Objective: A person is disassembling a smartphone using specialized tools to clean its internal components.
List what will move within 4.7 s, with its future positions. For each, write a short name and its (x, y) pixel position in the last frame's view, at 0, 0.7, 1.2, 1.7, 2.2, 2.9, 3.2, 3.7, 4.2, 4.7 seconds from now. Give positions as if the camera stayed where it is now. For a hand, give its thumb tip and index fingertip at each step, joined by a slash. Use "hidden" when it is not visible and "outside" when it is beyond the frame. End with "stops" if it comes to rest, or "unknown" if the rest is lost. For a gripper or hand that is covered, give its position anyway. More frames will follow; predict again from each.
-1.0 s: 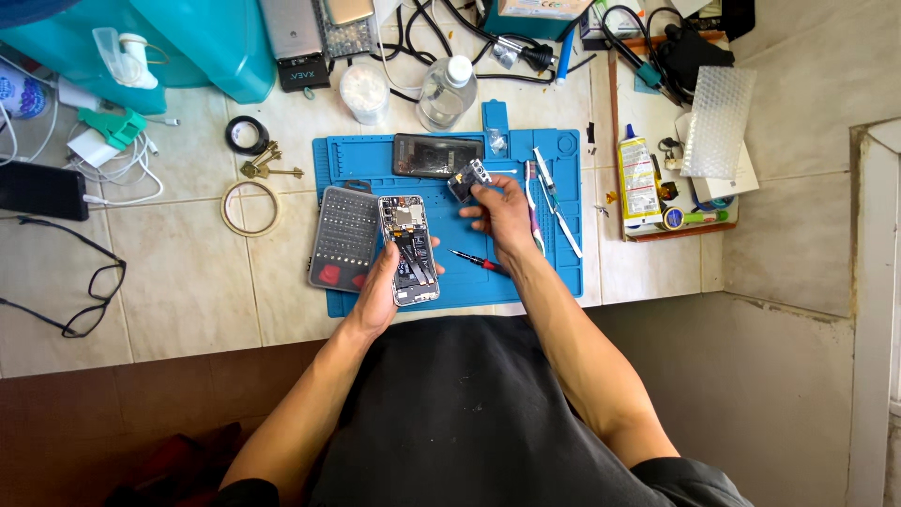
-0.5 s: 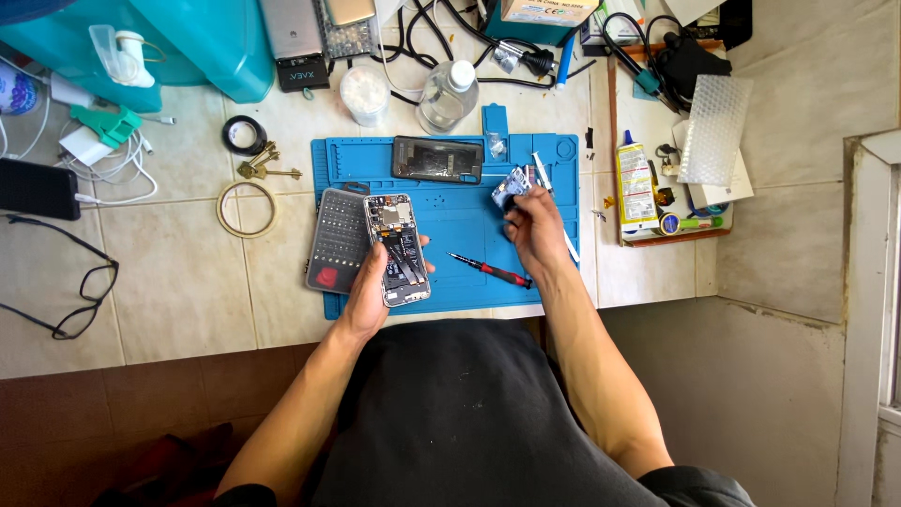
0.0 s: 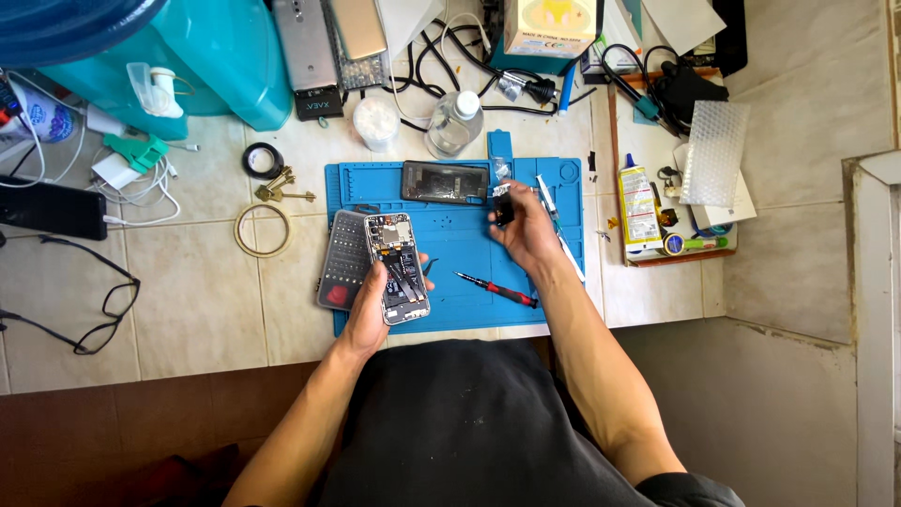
opened smartphone with exposed internals: (397, 268) (383, 259) (381, 261) (383, 259) (388, 260) (391, 257) (394, 258) (427, 253) (441, 258) (451, 257)
small black motherboard cover plate: (503, 206) (488, 214) (479, 218) (469, 219) (498, 205) (472, 186) stops
black phone back cover: (445, 183) (445, 181) (421, 182) (408, 185) stops
red and black precision screwdriver: (498, 290) (498, 290) (498, 290) (498, 290) (498, 290) (498, 290) (498, 290) (493, 281) (496, 285) (518, 262)
left hand: (377, 261)/(412, 253) (359, 252)/(397, 241) (357, 256)/(396, 244) (361, 257)/(396, 244) (367, 257)/(400, 247) (356, 253)/(404, 242) (359, 252)/(408, 242) (387, 240)/(444, 237) (407, 239)/(461, 239) (419, 244)/(467, 246)
right hand: (508, 190)/(504, 185) (479, 202)/(489, 202) (465, 194)/(463, 200) (455, 195)/(459, 203) (504, 199)/(506, 180) (477, 183)/(482, 169) (488, 179)/(496, 179) (480, 273)/(495, 279) (483, 288)/(497, 283) (497, 256)/(488, 251)

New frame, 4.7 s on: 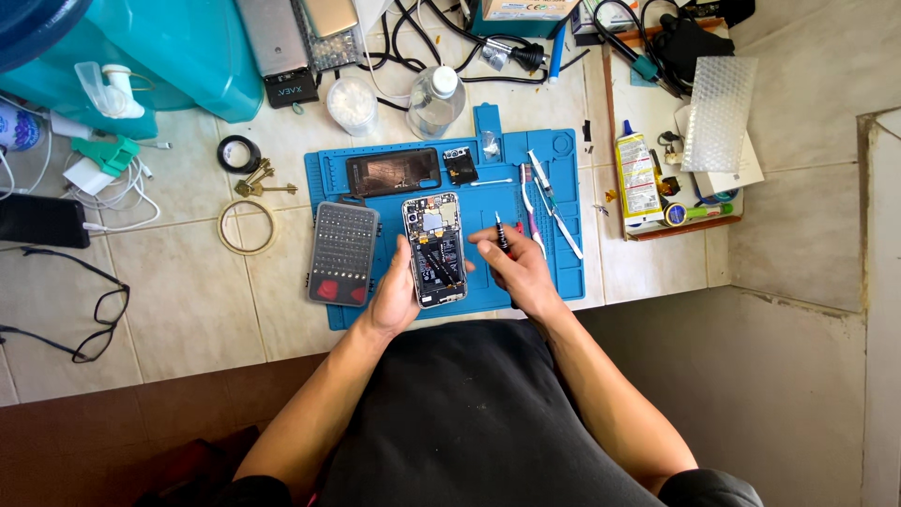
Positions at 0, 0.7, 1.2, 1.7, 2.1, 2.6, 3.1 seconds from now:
opened smartphone with exposed internals: (435, 249) (453, 252) (462, 249) (459, 258) stops
red and black precision screwdriver: (505, 249) (502, 256) (509, 254) (508, 262) (502, 265) (495, 260) (462, 270)
left hand: (401, 238)/(453, 235) (416, 229)/(453, 216) (436, 257)/(436, 225) (459, 273)/(430, 236) (456, 279)/(429, 240) (450, 283)/(437, 246) (451, 256)/(447, 242)
right hand: (484, 244)/(475, 239) (481, 242)/(476, 248) (487, 238)/(485, 254) (482, 252)/(481, 262) (479, 258)/(486, 266) (476, 256)/(492, 263) (454, 282)/(455, 252)

